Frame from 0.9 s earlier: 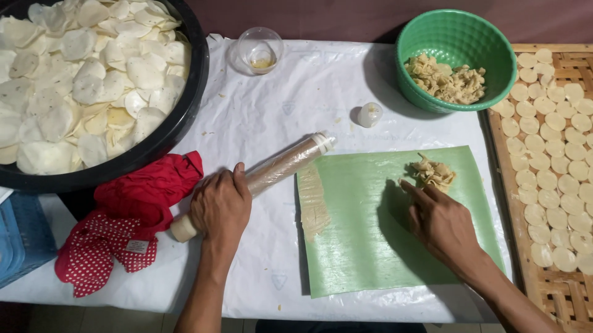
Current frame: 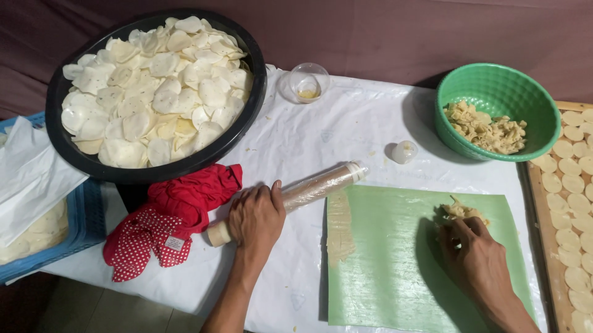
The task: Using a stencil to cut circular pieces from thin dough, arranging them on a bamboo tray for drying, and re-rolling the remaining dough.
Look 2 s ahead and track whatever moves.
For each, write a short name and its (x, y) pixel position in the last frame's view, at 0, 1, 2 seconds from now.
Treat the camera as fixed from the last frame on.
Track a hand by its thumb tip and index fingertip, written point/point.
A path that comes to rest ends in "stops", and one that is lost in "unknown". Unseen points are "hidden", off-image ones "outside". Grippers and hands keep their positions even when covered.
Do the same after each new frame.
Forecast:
plastic-wrapped wooden rolling pin: (286, 202) (286, 197) (317, 235)
left hand: (276, 184)/(266, 202) (274, 180)/(265, 197) (310, 251)/(317, 220)
right hand: (443, 237)/(450, 233) (338, 262)/(341, 254) (355, 326)/(356, 271)

